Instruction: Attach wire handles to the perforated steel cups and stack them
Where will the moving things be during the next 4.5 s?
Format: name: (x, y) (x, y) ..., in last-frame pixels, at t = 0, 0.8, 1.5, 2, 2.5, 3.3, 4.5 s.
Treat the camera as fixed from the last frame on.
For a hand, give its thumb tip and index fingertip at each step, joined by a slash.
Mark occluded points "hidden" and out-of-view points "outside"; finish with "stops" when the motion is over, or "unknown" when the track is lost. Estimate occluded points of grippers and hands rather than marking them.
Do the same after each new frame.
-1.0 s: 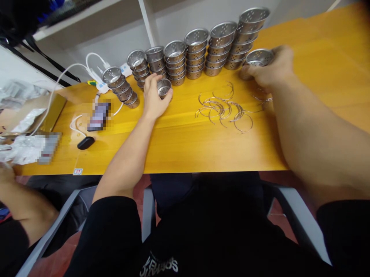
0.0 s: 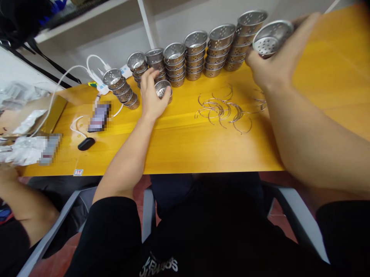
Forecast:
perforated steel cup: (225, 82) (187, 100) (186, 98) (185, 96) (185, 96) (184, 96) (182, 93)
perforated steel cup: (242, 69) (201, 92) (250, 68) (257, 72) stops
left hand: (171, 87)/(159, 73) (200, 112)/(194, 88) (193, 109)/(186, 85) (194, 106)/(185, 84) (192, 108)/(185, 85) (189, 109)/(181, 85) (188, 101)/(181, 80)

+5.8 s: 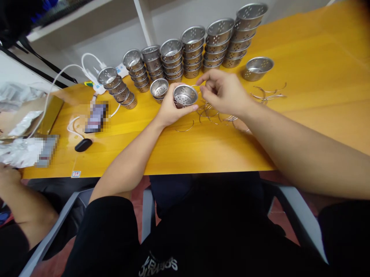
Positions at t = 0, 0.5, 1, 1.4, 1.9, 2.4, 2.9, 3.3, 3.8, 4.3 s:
perforated steel cup: (185, 96) (188, 98) (186, 100) (186, 99) (186, 97) (183, 97) (184, 96) (179, 89) (156, 82) (160, 83)
curved wire handle: (197, 85) (194, 92) (188, 100) (187, 100) (188, 96) (187, 95) (185, 99) hidden hidden hidden
left hand: (193, 110)/(185, 84) (199, 115)/(189, 87) (194, 112)/(190, 92) (196, 112)/(190, 92) (194, 110)/(186, 88) (191, 107)/(184, 87) (193, 105)/(185, 86) (188, 100)/(175, 76) (166, 87)/(150, 72) (172, 91)/(156, 75)
right hand: (191, 88)/(190, 86) (187, 92)/(187, 86) (195, 103)/(196, 99) (191, 107)/(197, 100) (195, 92)/(194, 89) (190, 101)/(189, 96) (187, 114)/(181, 104) (191, 101)/(185, 87) (193, 98)/(192, 90) (193, 100)/(191, 95)

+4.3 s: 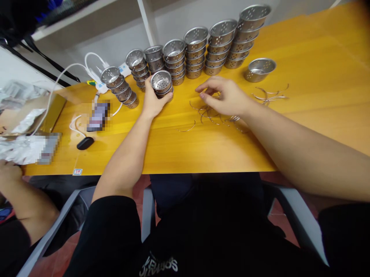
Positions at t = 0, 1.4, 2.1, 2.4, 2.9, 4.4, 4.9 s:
perforated steel cup: (165, 96) (155, 96) (147, 97) stops
perforated steel cup: (162, 83) (151, 84) (141, 86) stops
perforated steel cup: (260, 69) (260, 69) (260, 69) (256, 67) (202, 95) (180, 91) (179, 92)
curved wire handle: hidden hidden hidden hidden hidden (212, 99) (214, 83)
left hand: (174, 91)/(158, 74) (188, 102)/(176, 80) (178, 103)/(169, 87) (183, 104)/(175, 90) (199, 114)/(194, 85) (188, 101)/(178, 76) (187, 108)/(178, 81)
right hand: (195, 100)/(193, 95) (193, 103)/(191, 102) (252, 60)/(259, 37) (242, 74)/(269, 51) (188, 101)/(192, 80) (218, 96)/(215, 97) (217, 91)/(212, 83)

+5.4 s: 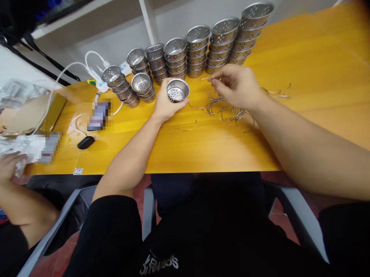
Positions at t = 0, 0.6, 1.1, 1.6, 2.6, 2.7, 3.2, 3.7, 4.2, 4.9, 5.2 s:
perforated steel cup: (177, 91) (186, 95) (187, 95) (191, 101) (193, 100) (190, 96) (191, 97) (191, 97) (186, 96) (188, 98) (188, 98)
curved wire handle: (207, 78) (206, 82) (204, 86) (202, 91) (202, 89) (202, 83) (197, 89) (195, 92) (190, 93) (188, 100) (188, 100)
left hand: (187, 101)/(176, 81) (192, 108)/(184, 85) (194, 107)/(187, 86) (196, 117)/(194, 93) (197, 115)/(196, 90) (194, 113)/(192, 87) (195, 111)/(190, 87) (201, 113)/(191, 87) (196, 105)/(191, 90) (197, 111)/(192, 90) (198, 110)/(191, 90)
right hand: (205, 83)/(208, 85) (198, 85)/(201, 84) (197, 84)/(201, 88) (195, 90)/(195, 89) (195, 93)/(203, 92) (197, 87)/(206, 87) (190, 93)/(197, 93) (188, 94)/(194, 91) (190, 99)/(195, 95) (185, 107)/(196, 100) (187, 105)/(194, 97)

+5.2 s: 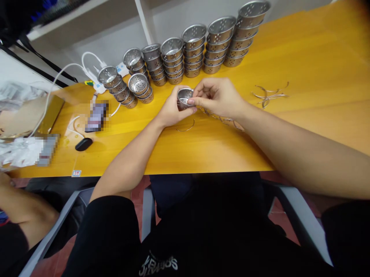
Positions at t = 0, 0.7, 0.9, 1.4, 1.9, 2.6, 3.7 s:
perforated steel cup: (186, 99) (184, 95) (184, 95) (159, 77) (139, 74) (141, 78) (136, 81)
left hand: (196, 110)/(189, 90) (192, 107)/(184, 84) (192, 108)/(184, 84) (172, 86)/(151, 61) (151, 76)/(133, 61) (157, 89)/(143, 70) (181, 109)/(186, 100)
right hand: (184, 106)/(192, 97) (188, 107)/(184, 101) (188, 109)/(181, 101) (189, 104)/(186, 88) (189, 104)/(188, 93) (191, 106)/(187, 99) (192, 99)/(190, 93)

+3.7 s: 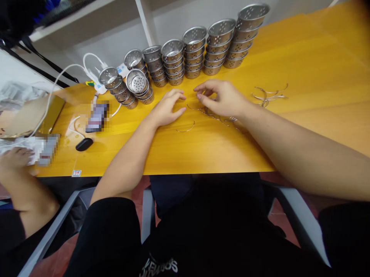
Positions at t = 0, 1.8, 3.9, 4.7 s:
perforated steel cup: (249, 26) (248, 24) (174, 93) (176, 93)
perforated steel cup: (253, 14) (260, 11) (222, 75) (222, 75)
curved wire handle: hidden hidden (209, 107) (205, 98)
left hand: (181, 110)/(186, 101) (181, 107)/(183, 94) (181, 104)/(172, 85) (183, 105)/(174, 85)
right hand: (193, 100)/(190, 94) (216, 56)/(240, 20) (208, 109)/(211, 106) (207, 97)/(206, 99)

